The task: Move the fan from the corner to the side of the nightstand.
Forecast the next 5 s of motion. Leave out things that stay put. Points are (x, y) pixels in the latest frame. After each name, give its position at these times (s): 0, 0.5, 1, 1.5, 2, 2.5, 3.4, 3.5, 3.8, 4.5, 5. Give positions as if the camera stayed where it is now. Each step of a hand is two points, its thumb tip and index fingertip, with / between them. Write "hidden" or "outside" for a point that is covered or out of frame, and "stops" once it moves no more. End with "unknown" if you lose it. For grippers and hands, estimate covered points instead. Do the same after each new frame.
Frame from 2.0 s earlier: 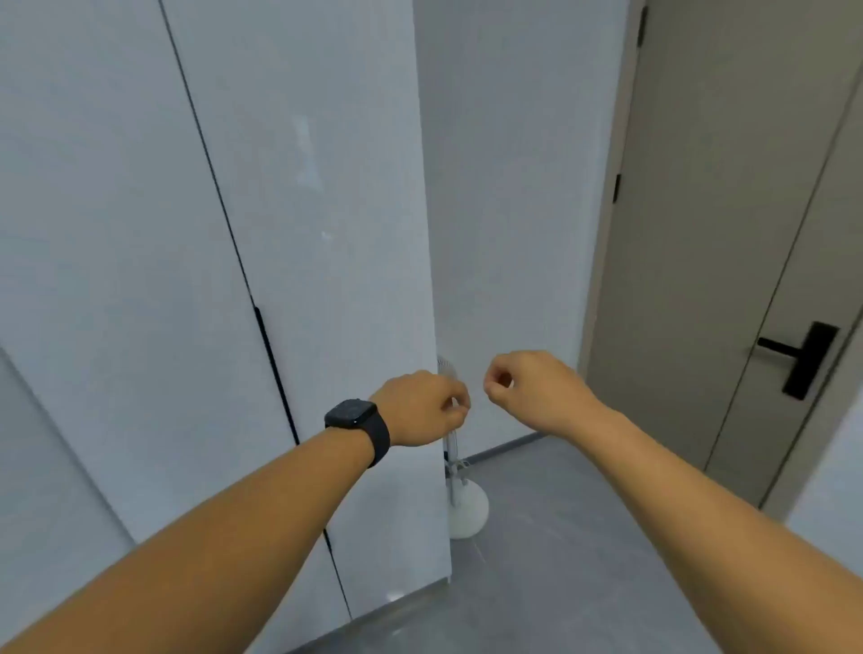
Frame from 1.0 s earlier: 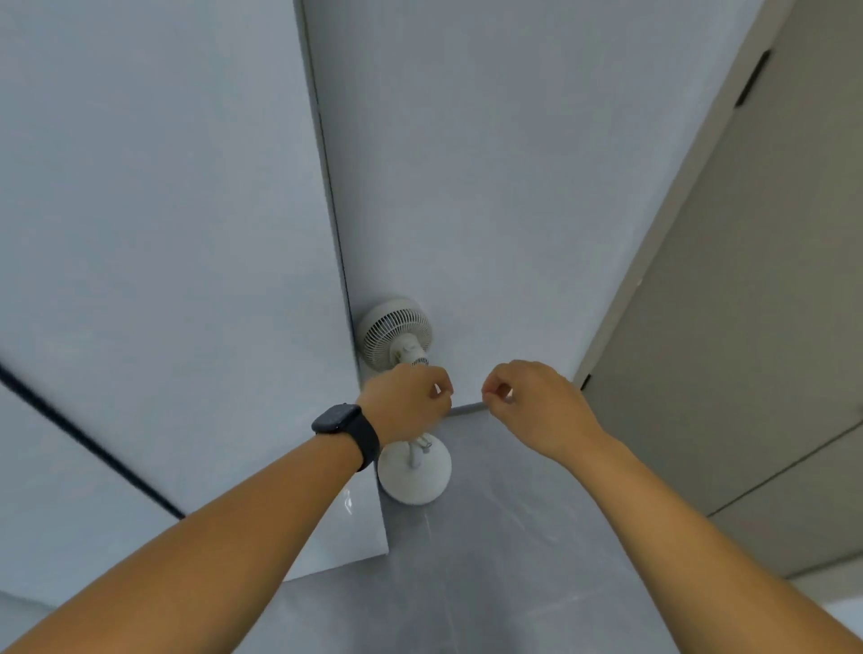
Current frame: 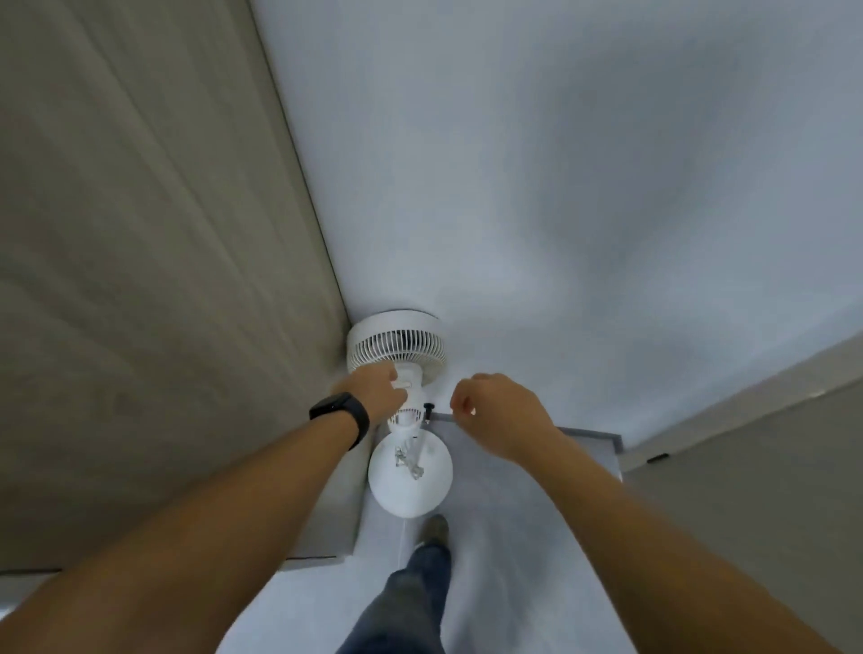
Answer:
white pedestal fan: (406, 384) (404, 390) (404, 395) (415, 413) (428, 452) (445, 472) (416, 509) (410, 520) (414, 565) outside outside
white power cord with plug: (409, 463) (409, 463) (409, 463) hidden hidden hidden hidden hidden (407, 638) outside outside
left hand: (399, 391)/(392, 379) (405, 338)/(393, 304) (399, 349)/(399, 305) (418, 389)/(421, 342) (434, 431)/(437, 377) (465, 473)/(453, 419) (414, 520)/(420, 449) (407, 535)/(414, 463) (403, 594)/(403, 506) outside outside
right hand: (460, 403)/(457, 410) (445, 328)/(438, 337) (447, 317)/(443, 327) (450, 355)/(446, 325) (456, 424)/(452, 375) (473, 458)/(465, 413) (421, 518)/(431, 447) (414, 532)/(427, 455) (431, 595)/(430, 511) outside outside

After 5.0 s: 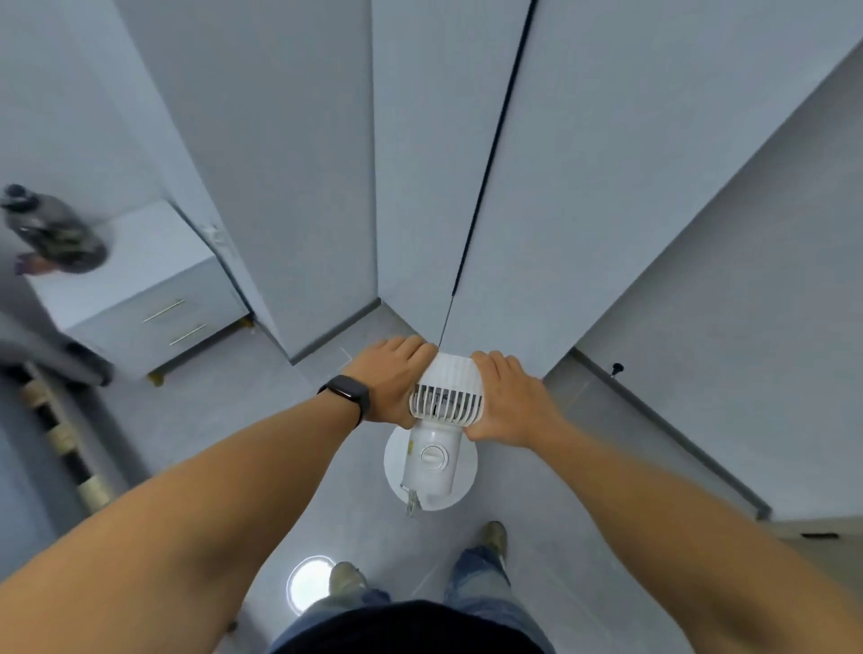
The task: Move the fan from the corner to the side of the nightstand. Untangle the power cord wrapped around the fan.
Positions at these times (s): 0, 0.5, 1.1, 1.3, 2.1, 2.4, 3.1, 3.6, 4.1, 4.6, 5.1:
white pedestal fan: (436, 432) (265, 405) (156, 333) (136, 323) (118, 276) (108, 270) (117, 251) (123, 242) stops
white power cord with plug: (411, 503) (255, 482) (184, 397) hidden hidden hidden (153, 329) (153, 329) (153, 329) (153, 329) (146, 345)
left hand: (423, 419)/(427, 367) (218, 386)/(214, 333) (88, 295)/(81, 263) (59, 280)/(65, 245) (51, 236)/(56, 206) (35, 227)/(41, 199) (49, 210)/(57, 170) (49, 256)/(67, 252) (65, 274)/(74, 280) (135, 330)/(144, 328) (145, 333)/(150, 341)
right hand: (466, 435)/(474, 369) (264, 390)/(264, 325) (135, 295)/(129, 250) (104, 282)/(109, 241) (92, 231)/(98, 203) (80, 228)/(90, 201) (71, 226)/(97, 215) (67, 260)/(91, 262) (75, 252)/(91, 254) (143, 311)/(145, 310) (134, 342)/(135, 339)

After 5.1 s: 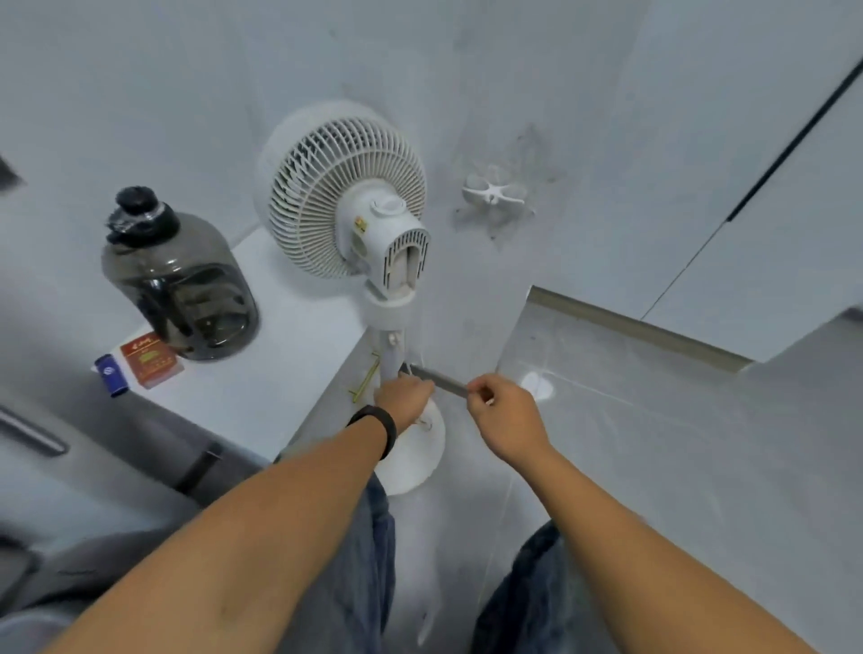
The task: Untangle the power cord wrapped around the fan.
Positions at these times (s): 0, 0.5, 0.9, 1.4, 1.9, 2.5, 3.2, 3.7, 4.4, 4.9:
white power cord with plug: (422, 409) (531, 343) (513, 300) (513, 276) (521, 283) (483, 253) (520, 272) (518, 289) (507, 286) (509, 292)
left hand: (429, 386)/(429, 398) (493, 320)/(495, 308) (485, 278)/(489, 259) (507, 266)/(506, 229) (516, 285)/(516, 258) (472, 249)/(477, 248) (490, 267)/(485, 247) (515, 272)/(525, 281) (493, 261)/(511, 266) (511, 274)/(522, 265)
right hand: (476, 395)/(466, 391) (532, 366)/(530, 345) (499, 338)/(528, 299) (525, 283)/(510, 276) (544, 271)/(538, 260) (522, 286)/(523, 278) (559, 278)/(556, 271) (551, 276)/(549, 269) (529, 278)/(531, 269) (533, 277)/(535, 266)

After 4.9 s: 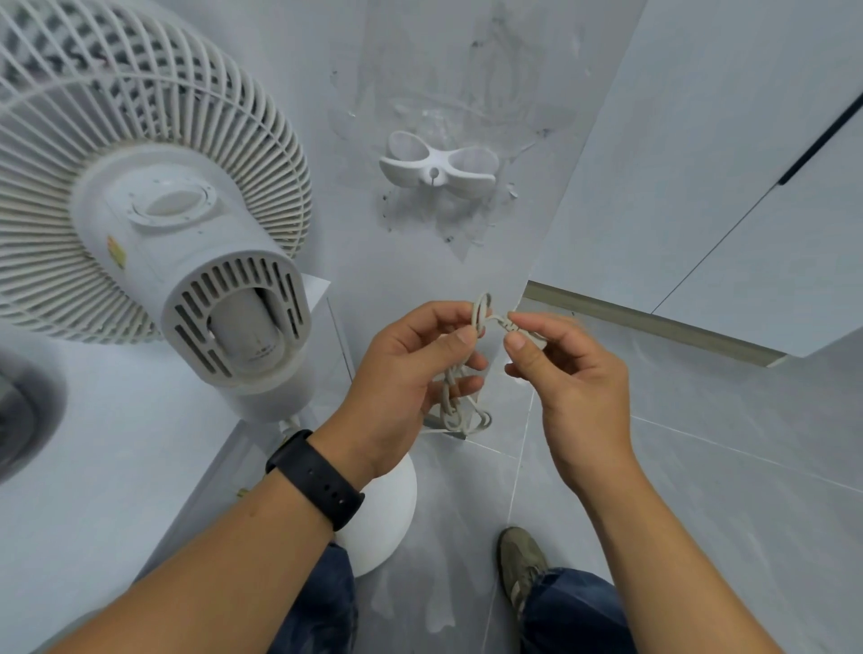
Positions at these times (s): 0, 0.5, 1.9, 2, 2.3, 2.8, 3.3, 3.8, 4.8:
white power cord with plug: (469, 364) (474, 353) (472, 371) (472, 370) (479, 374) (479, 376) (491, 357) (484, 362) (478, 371)
left hand: (470, 336)/(489, 319) (487, 352)/(494, 329) (456, 349)/(463, 329) (457, 348)/(460, 325) (471, 354)/(480, 336) (480, 361)/(489, 328) (485, 372)/(492, 356) (482, 367)/(497, 330) (467, 353)/(473, 284)
right hand: (510, 336)/(513, 317) (491, 353)/(493, 333) (493, 332)/(484, 335) (494, 337)/(485, 339) (488, 342)/(487, 335) (496, 321)/(506, 309) (536, 317)/(556, 295) (506, 340)/(524, 312) (494, 332)/(494, 317)

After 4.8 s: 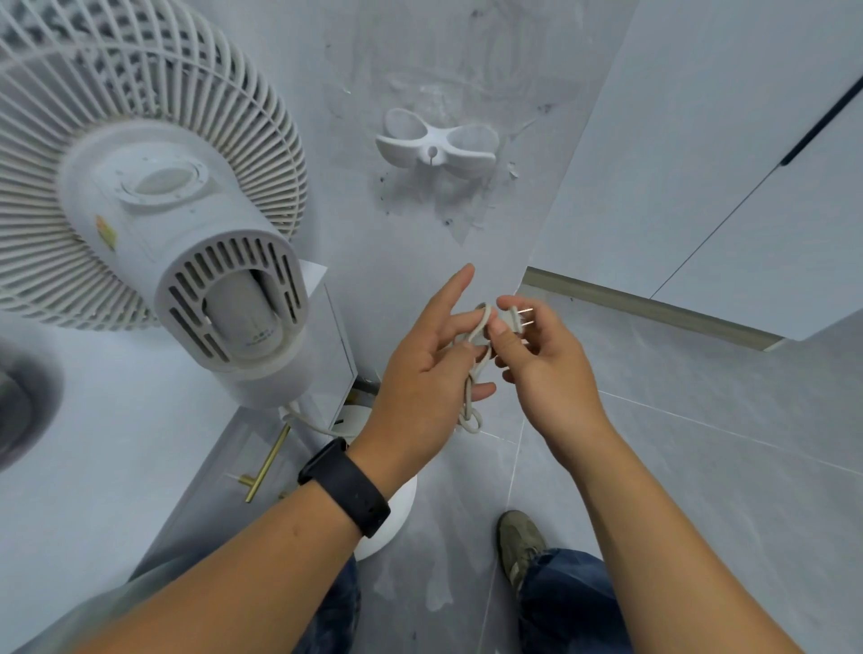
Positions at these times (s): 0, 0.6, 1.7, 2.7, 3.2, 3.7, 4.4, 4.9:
white power cord with plug: (479, 355) (472, 355) (473, 362) (506, 358) (494, 344) (495, 346) (482, 363) (476, 369)
left hand: (467, 337)/(473, 266) (478, 347)/(471, 272) (456, 306)/(460, 305) (495, 364)/(515, 309) (502, 362)/(496, 281) (491, 373)/(484, 320) (473, 346)/(482, 333) (476, 347)/(490, 331)
right hand: (495, 315)/(494, 300) (469, 332)/(463, 335) (494, 313)/(491, 329) (507, 316)/(509, 317) (515, 319)/(492, 324) (521, 310)/(498, 315) (538, 309)/(532, 314) (497, 355)/(496, 346)

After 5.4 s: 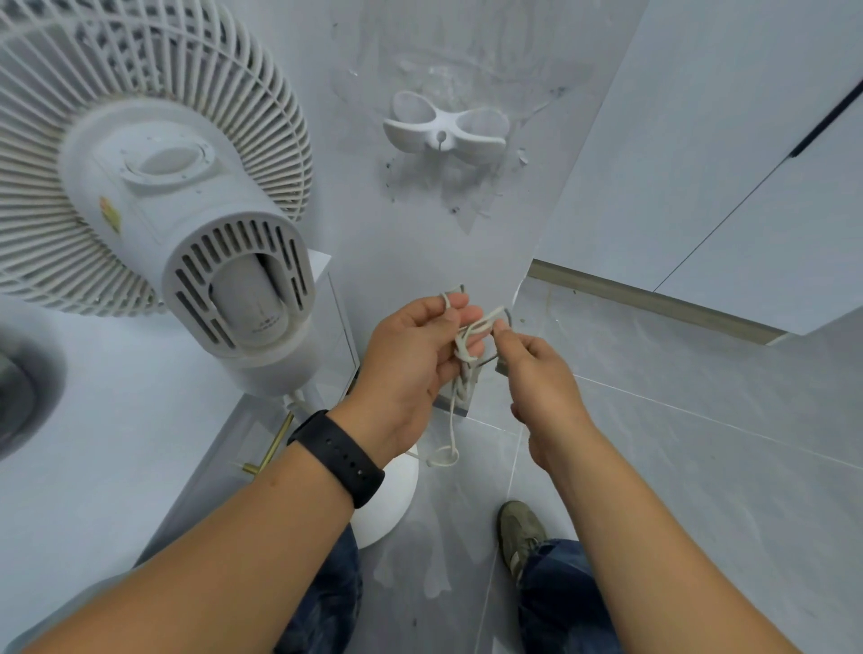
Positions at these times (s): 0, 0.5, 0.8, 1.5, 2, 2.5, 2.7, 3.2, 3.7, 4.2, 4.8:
white power cord with plug: (467, 355) (467, 359) (464, 361) (454, 370) (473, 344) (470, 318) (469, 304) (476, 325) (463, 315) (451, 309) (461, 310)
left hand: (454, 315)/(468, 304) (445, 311)/(464, 301) (450, 311)/(469, 301) (461, 295)/(454, 307) (456, 319)/(477, 312) (466, 306)/(477, 289) (483, 319)/(483, 292) (463, 308)/(466, 286) (457, 311)/(462, 291) (438, 306)/(447, 291) (455, 311)/(473, 289)
right hand: (499, 311)/(496, 334) (489, 320)/(485, 331) (490, 339)/(473, 344) (457, 343)/(464, 322) (492, 310)/(490, 314) (495, 317)/(485, 323) (493, 306)/(483, 323) (487, 328)/(475, 340) (486, 319)/(471, 325) (503, 314)/(496, 324) (503, 317)/(494, 318)

